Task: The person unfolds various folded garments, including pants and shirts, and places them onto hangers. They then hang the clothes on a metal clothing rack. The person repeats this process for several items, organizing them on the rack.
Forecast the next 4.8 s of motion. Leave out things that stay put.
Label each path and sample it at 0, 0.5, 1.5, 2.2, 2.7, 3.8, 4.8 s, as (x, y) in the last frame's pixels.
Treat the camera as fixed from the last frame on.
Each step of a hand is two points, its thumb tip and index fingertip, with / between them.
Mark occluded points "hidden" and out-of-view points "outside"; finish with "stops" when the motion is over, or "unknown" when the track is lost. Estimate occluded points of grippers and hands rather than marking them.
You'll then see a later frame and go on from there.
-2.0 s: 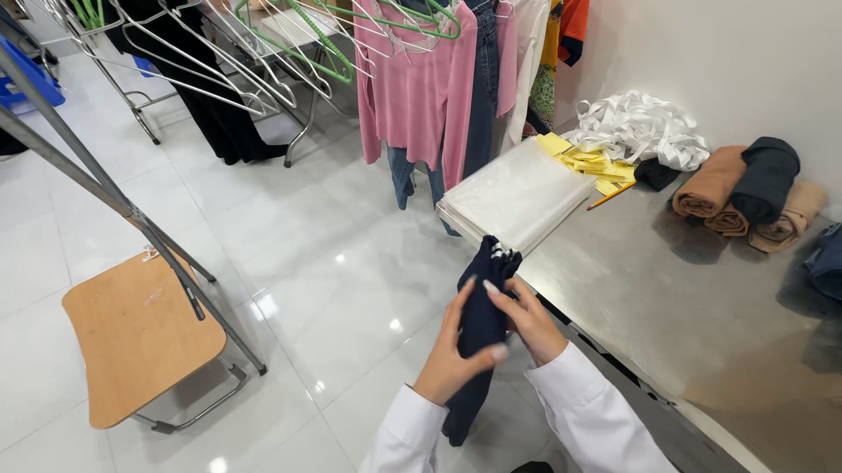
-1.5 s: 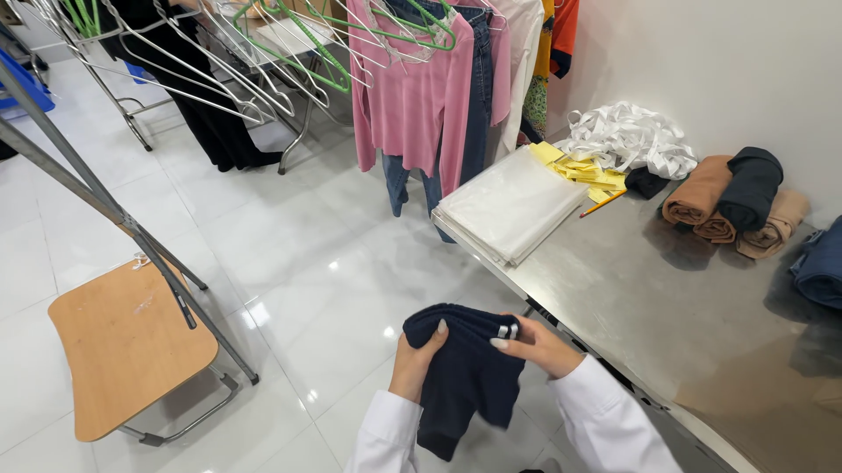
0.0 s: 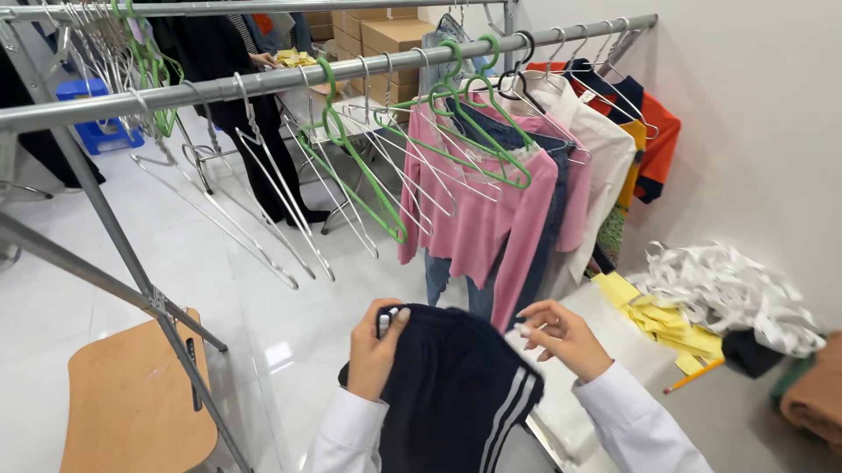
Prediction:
navy track pants with white stripes: (450, 392) (437, 315) (455, 298) (465, 375) outside outside outside
green plastic hanger: (455, 138) (455, 138) (461, 128) (661, 215) (687, 449) outside outside
left hand: (406, 310)/(405, 309) (463, 257)/(455, 264) (466, 257)/(456, 266) (500, 308)/(492, 317) (597, 430)/(580, 430) outside (521, 392)/(524, 421)
right hand: (523, 333)/(523, 317) (516, 205)/(523, 195) (489, 167)/(485, 176) (685, 327)/(673, 338) outside outside outside

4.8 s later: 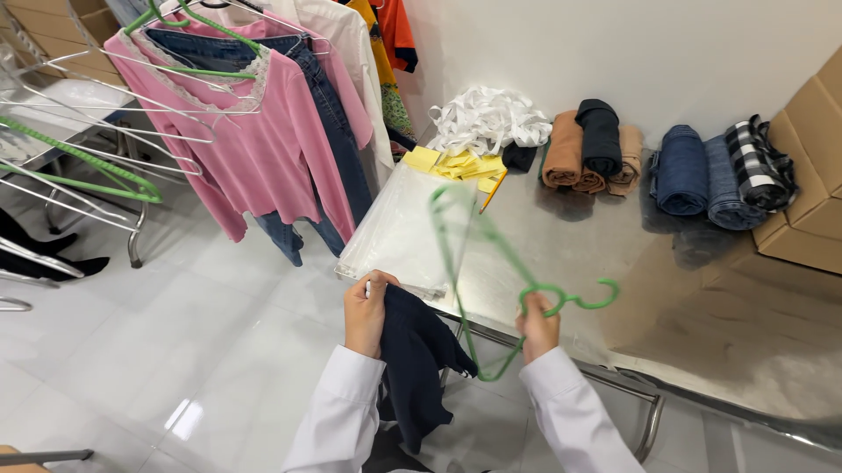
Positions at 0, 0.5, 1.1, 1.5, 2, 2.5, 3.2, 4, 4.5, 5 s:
navy track pants with white stripes: (416, 361) (425, 369) (442, 358) (473, 365) (495, 349) (447, 361) (365, 284) (343, 231) (309, 197) (252, 156)
green plastic hanger: (500, 282) (510, 257) (477, 278) (517, 280) (512, 286) (428, 275) (315, 192) (290, 140) (233, 94) (165, 10)
bunch of empty hangers: (86, 164) (86, 164) (86, 164) (86, 164) (86, 164) (86, 164) (86, 164) (96, 149) (108, 177) (115, 186)
left hand: (377, 265)/(394, 286) (400, 272)/(417, 294) (400, 281)/(401, 277) (386, 299)/(379, 281) (412, 294)/(415, 273) (390, 268)/(387, 251) (296, 192)/(292, 187) (241, 114)/(265, 112) (195, 162)/(217, 146) (176, 192)/(206, 178)
right hand: (527, 296)/(527, 304) (546, 271)/(532, 299) (508, 287)/(508, 298) (541, 282)/(561, 306) (519, 283)/(549, 300) (442, 281)/(449, 297) (365, 218)/(359, 216) (328, 165)/(322, 175) (274, 117)/(269, 123) (214, 36)/(212, 30)

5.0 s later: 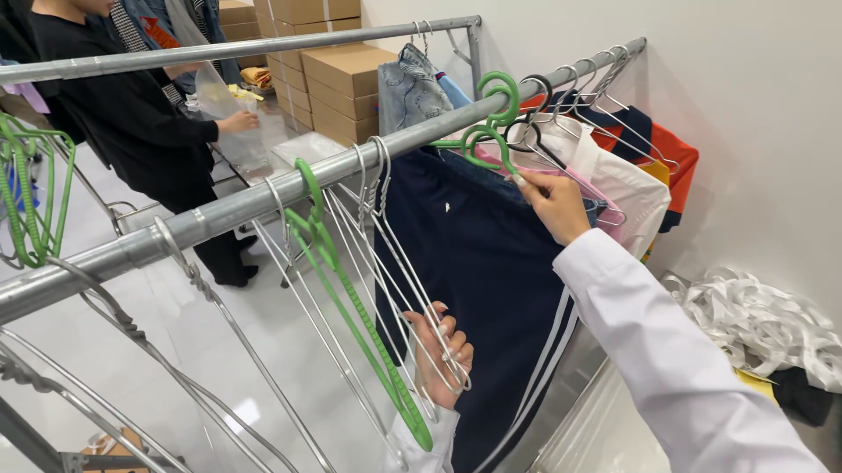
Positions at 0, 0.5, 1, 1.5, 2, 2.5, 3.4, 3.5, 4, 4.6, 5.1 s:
navy track pants with white stripes: (480, 289) (468, 277) (469, 286) stops
green plastic hanger: (484, 148) (471, 164) (487, 164) (487, 164) (487, 164) (487, 164) (487, 164) (487, 164) hidden hidden hidden
bunch of empty hangers: (362, 296) (357, 292) (360, 301) (317, 335) (203, 404) (116, 458) hidden hidden hidden hidden hidden
left hand: (405, 313)/(441, 310) (407, 311)/(443, 310) (404, 327)/(436, 329) (364, 369)/(380, 366) (246, 449)/(269, 442) outside outside outside outside outside outside
right hand: (517, 181)/(513, 172) (508, 191)/(505, 187) (490, 289)/(480, 280) (463, 388)/(448, 373) (509, 438)/(492, 418) outside outside outside outside outside outside

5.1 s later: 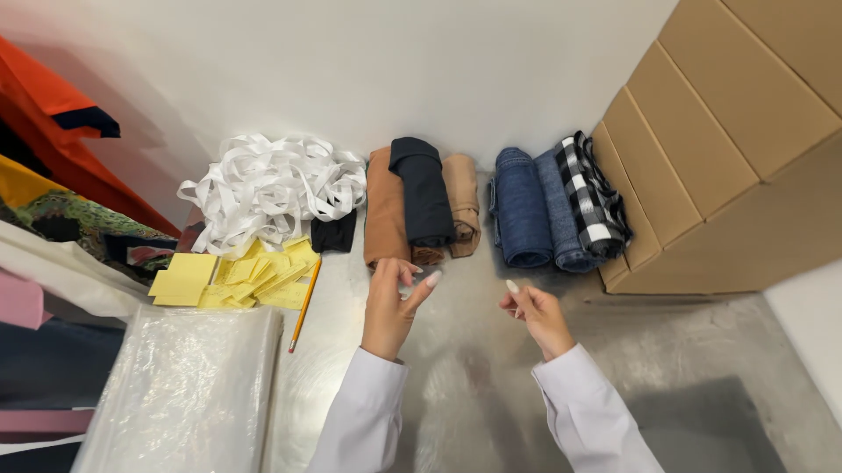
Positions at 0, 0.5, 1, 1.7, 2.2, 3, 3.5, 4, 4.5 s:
black printed T-shirt: (422, 191) (422, 191) (420, 196) (487, 306) (442, 403) outside outside outside outside
left hand: (436, 276)/(410, 287) (443, 253)/(441, 267) (436, 230)/(395, 214) (465, 321)/(449, 314) (404, 372)/(390, 351) (319, 452)/(356, 434) outside outside outside
right hand: (512, 285)/(508, 303) (508, 252)/(509, 247) (502, 272)/(500, 269) (503, 273)/(461, 281) (507, 344)/(482, 341) outside outside outside outside

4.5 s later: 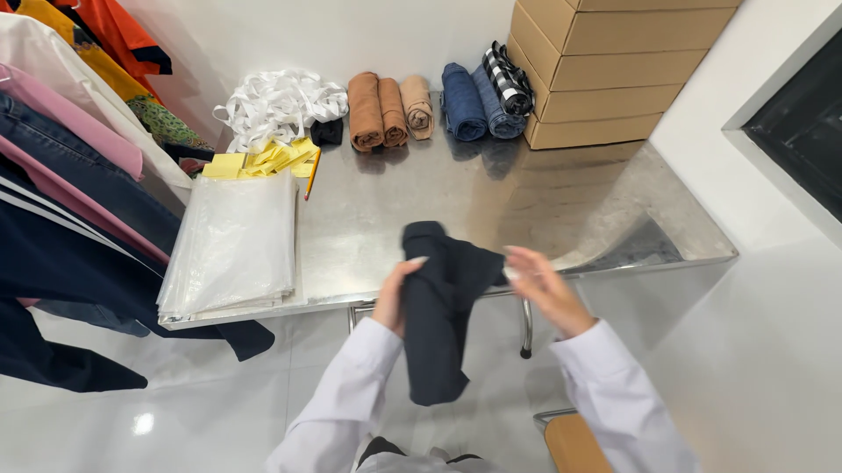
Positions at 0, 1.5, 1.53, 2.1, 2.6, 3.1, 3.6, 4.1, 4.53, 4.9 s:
black printed T-shirt: (441, 305) (477, 317) (479, 316) (479, 306) (465, 322) (478, 326) (481, 342) (474, 355) (472, 364) (432, 328)
left hand: (416, 259)/(432, 260) (470, 310)/(450, 270) (472, 319)/(449, 269) (429, 267)/(436, 266) (457, 264)/(442, 252) (429, 267)/(446, 284) (461, 252)/(457, 258) (513, 302)/(513, 313) (499, 333)/(479, 338) (311, 287)/(311, 284)
right hand: (510, 280)/(512, 248) (504, 258)/(505, 250) (507, 255)/(507, 248) (534, 253)/(533, 249) (494, 278)/(488, 261) (515, 274)/(502, 264) (525, 310)/(522, 284) (485, 288)/(477, 280) (487, 295)/(481, 293) (559, 234)/(555, 228)

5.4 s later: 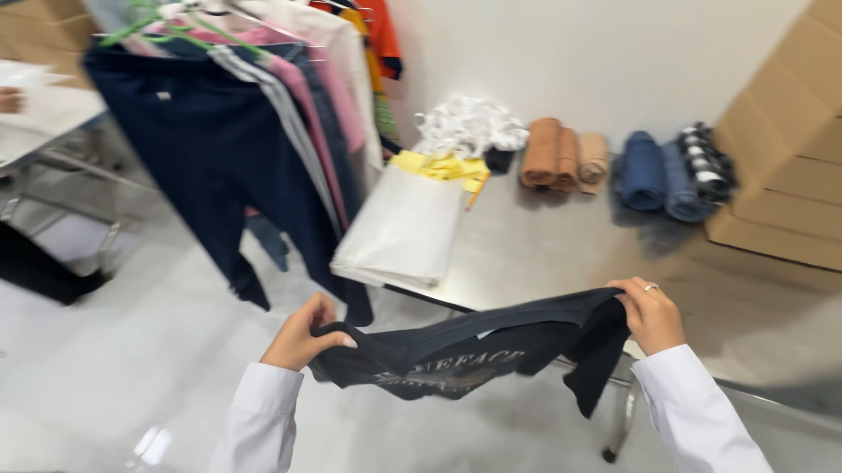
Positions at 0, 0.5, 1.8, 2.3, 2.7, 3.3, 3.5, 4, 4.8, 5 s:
black printed T-shirt: (467, 352) (303, 388) outside (166, 423) (290, 438) (429, 441) (461, 430) (461, 427) (468, 416) (471, 422)
silver wire hanger: hidden hidden outside (68, 167) (267, 202) (479, 323) (507, 293) (587, 316) (560, 327) (536, 357)
left hand: (353, 340)/(332, 320) (166, 345)/(166, 355) (69, 394)/(69, 413) (112, 365)/(129, 371) (254, 337)/(270, 338) (432, 352)/(406, 385) (431, 346)/(417, 370) (415, 360)/(403, 329) (403, 340)/(408, 353) (421, 334)/(428, 351)
right hand: (618, 294)/(607, 286) (450, 282)/(447, 281) (87, 277)/(85, 308) (228, 248)/(218, 269) (397, 325)/(387, 340) (468, 354)/(452, 348) (543, 354)/(520, 327) (620, 320)/(576, 347) (593, 336)/(564, 358) (550, 358)/(554, 386)

